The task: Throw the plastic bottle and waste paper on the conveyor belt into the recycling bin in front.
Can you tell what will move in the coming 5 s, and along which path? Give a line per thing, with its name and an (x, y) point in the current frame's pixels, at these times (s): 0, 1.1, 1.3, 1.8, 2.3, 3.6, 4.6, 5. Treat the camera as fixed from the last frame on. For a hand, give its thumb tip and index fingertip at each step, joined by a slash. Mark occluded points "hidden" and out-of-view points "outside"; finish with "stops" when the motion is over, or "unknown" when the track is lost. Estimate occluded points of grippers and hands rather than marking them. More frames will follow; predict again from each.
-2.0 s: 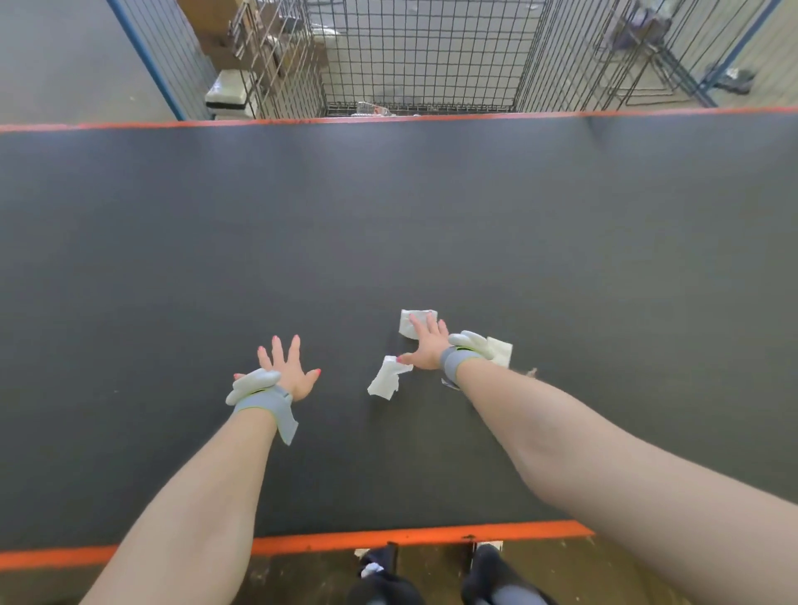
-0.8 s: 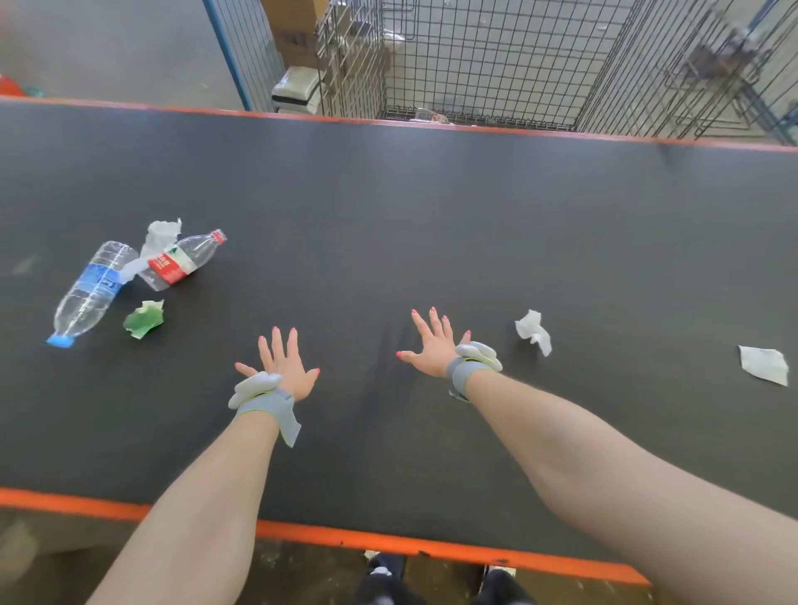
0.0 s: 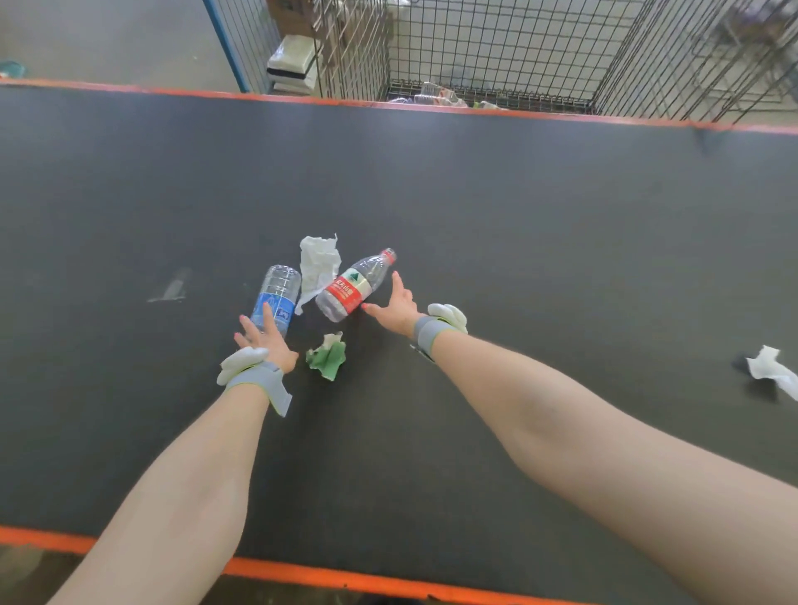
clear bottle with blue label and blue cap: (276, 301) (465, 57) hidden hidden hidden hidden hidden hidden
clear bottle with pale label and green neck band: hidden hidden hidden (90, 344) (90, 344) (454, 218) hidden hidden
left hand: (295, 354)/(259, 306) (438, 144)/(403, 145) (429, 223)/(401, 199) (363, 345)/(341, 314) (348, 391)/(321, 352) (420, 259)/(386, 252) (411, 289)/(389, 258) (441, 317)/(413, 299)
right hand: (365, 307)/(398, 275) (458, 134)/(480, 139) (445, 218)/(469, 197) (441, 359)/(462, 328) (434, 393)/(456, 352) (456, 289)/(472, 278) (441, 293)/(463, 268) (460, 323)/(481, 309)

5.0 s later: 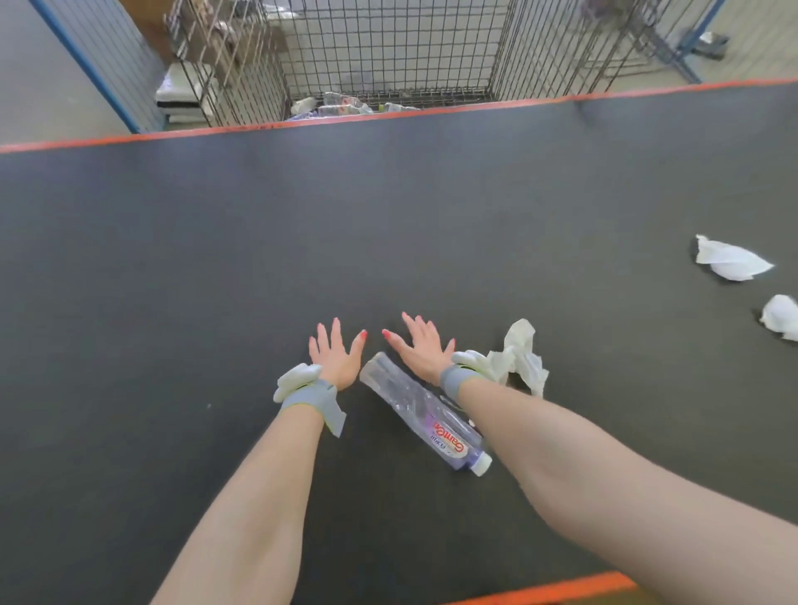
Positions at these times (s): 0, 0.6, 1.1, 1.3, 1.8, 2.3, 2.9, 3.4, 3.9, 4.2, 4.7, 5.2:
purple-tinted Ganten bottle: (424, 414) (465, 357) (343, 90) (312, 61) hidden hidden hidden hidden hidden hidden hidden hidden
clear bottle with blue label and blue cap: hidden hidden hidden hidden hidden (5, 465) (5, 465) (312, 266) (317, 92) hidden hidden hidden
left hand: (362, 334)/(333, 321) (386, 297)/(357, 284) (298, 188)/(269, 187) (308, 219)/(276, 212) (299, 365)/(267, 337) (296, 421)/(268, 379) (241, 442)/(185, 402) (328, 269)/(296, 276) (329, 169)/(295, 171) (325, 303)/(290, 279) (336, 386)/(309, 365) (294, 395)/(259, 371)
right hand: (383, 335)/(404, 316) (426, 336)/(438, 284) (364, 57)/(415, 96) (354, 146)/(386, 152) (367, 345)/(382, 310) (362, 407)/(375, 352) (333, 394)/(328, 347) (358, 275)/(369, 239) (339, 145)/(359, 124) (354, 271)/(372, 242) (385, 378)/(413, 324) (351, 404)/(371, 341)

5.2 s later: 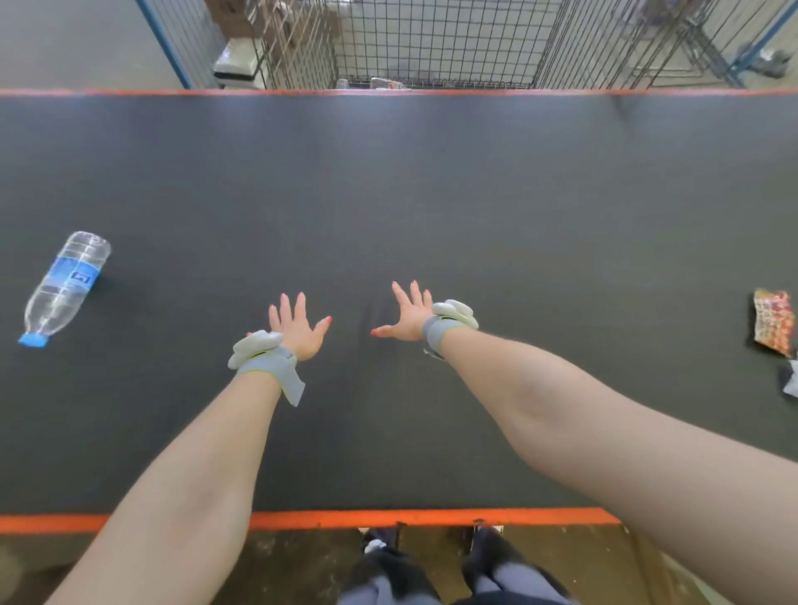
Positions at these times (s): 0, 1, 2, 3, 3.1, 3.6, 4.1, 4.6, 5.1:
clear bottle with blue label and blue cap: (66, 287) (313, 281) (348, 55) hidden hidden hidden hidden hidden hidden
clear bottle with blue and yellow label: hidden hidden (128, 295) (351, 223) (367, 178) (436, 43) hidden hidden hidden
left hand: (325, 317)/(297, 295) (263, 289)/(243, 267) (343, 236)/(316, 212) (371, 224)/(338, 224) (386, 174)/(370, 179) (386, 169)/(352, 156) (335, 283)/(304, 259) (306, 319)/(276, 289) (275, 367)/(271, 344)
right hand: (374, 333)/(398, 283) (303, 290)/(342, 250) (378, 197)/(408, 178) (387, 224)/(412, 205) (406, 185)/(431, 178) (408, 144)/(431, 137) (381, 293)/(401, 263) (368, 314)/(388, 274) (346, 331)/(358, 290)

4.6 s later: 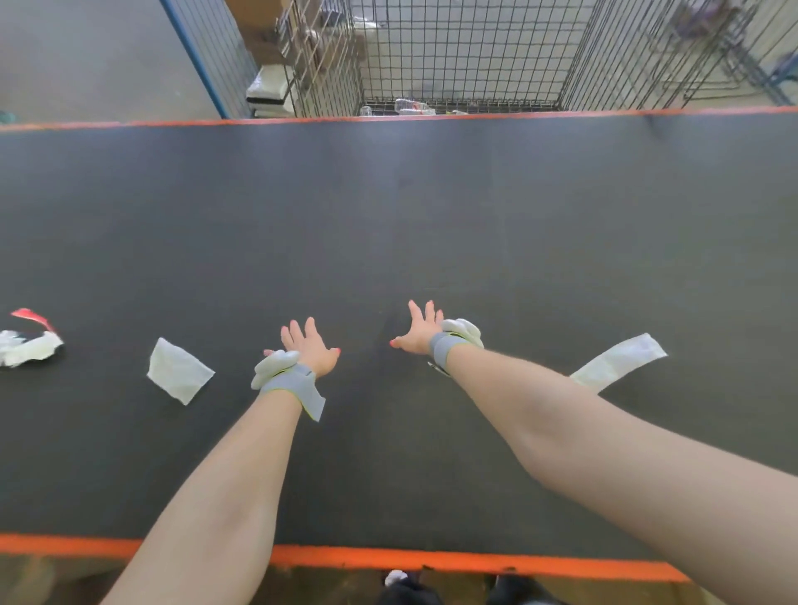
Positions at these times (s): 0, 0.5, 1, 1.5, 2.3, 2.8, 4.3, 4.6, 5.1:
white bottle with light blue cap: hidden hidden (9, 392) (9, 392) (311, 328) (415, 117) hidden hidden hidden
orange-label bottle with red cap: hidden hidden hidden hidden hidden hidden (142, 408) (142, 408) (285, 329)
white plastic bag: hidden hidden hidden hidden hidden hidden (263, 376) (277, 365) (376, 303)
left hand: (333, 348)/(304, 318) (302, 396)/(297, 371) (253, 384)/(239, 346) (305, 364)/(315, 339) (330, 346)/(300, 306) (409, 95)/(396, 114) (276, 366)/(253, 336) (268, 366)/(276, 334) (294, 363)/(269, 329)
right hand: (395, 344)/(414, 303) (372, 361)/(385, 318) (339, 380)/(347, 327) (352, 372)/(356, 325) (384, 332)/(393, 291) (444, 146)/(468, 135) (342, 375)/(343, 319) (325, 417)/(304, 365) (407, 345)/(419, 311)

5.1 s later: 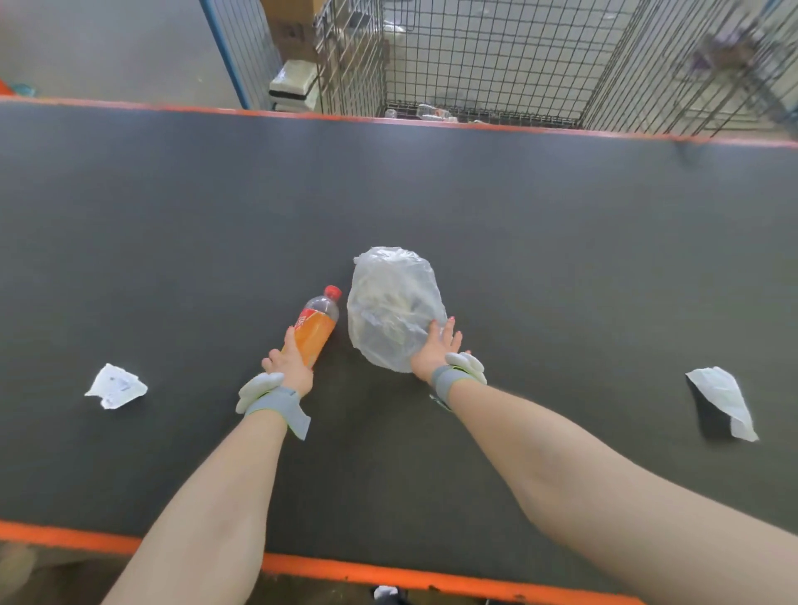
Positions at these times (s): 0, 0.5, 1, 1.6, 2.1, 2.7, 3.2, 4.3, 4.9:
orange-label bottle with red cap: (313, 331) (403, 227) (471, 78) hidden hidden hidden hidden hidden hidden
white plastic bag: (395, 308) (501, 279) (568, 201) (568, 201) (568, 201) hidden hidden hidden hidden
clear bottle with red label and white cap: hidden hidden hidden (256, 377) (377, 385) (439, 235) (468, 82) hidden hidden
clear bottle with red label and white cap: hidden hidden hidden hidden hidden hidden hidden (213, 334) (352, 297)
left hand: (308, 363)/(285, 326) (408, 249)/(381, 247) (442, 156)/(413, 154) (380, 369)/(369, 337) (323, 329)/(309, 309) (383, 235)/(365, 222) (397, 243)/(379, 226) (368, 344)/(343, 315) (355, 321)/(328, 287)
right hand: (424, 354)/(438, 320) (454, 252)/(461, 221) (465, 151)/(484, 129) (451, 362)/(466, 329) (368, 369)/(402, 328) (447, 224)/(478, 204) (441, 208)/(471, 189) (478, 353)/(507, 338) (421, 298)/(439, 270)

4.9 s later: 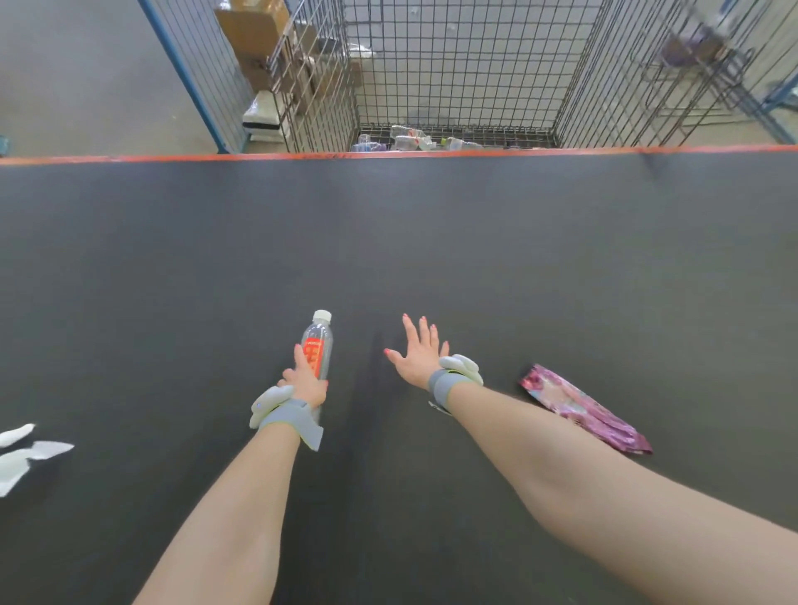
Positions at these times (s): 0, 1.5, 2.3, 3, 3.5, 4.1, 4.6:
Pepsi bottle: hidden (159, 432) (352, 350) (413, 95) hidden hidden hidden
clear bottle with blue label and white cap: hidden hidden hidden (162, 372) (162, 372) (392, 364) (403, 128)
left hand: (322, 382)/(290, 347) (377, 453)/(359, 415) (373, 359)/(328, 328) (391, 229)/(354, 220) (352, 379)/(322, 343) (407, 370)/(369, 347) (389, 110)/(384, 146)
right hand: (389, 351)/(407, 318) (430, 446)/(452, 398) (419, 377)/(433, 336) (408, 220)/(430, 197) (381, 410)/(405, 363) (458, 385)/(461, 341) (436, 226)/(451, 197)

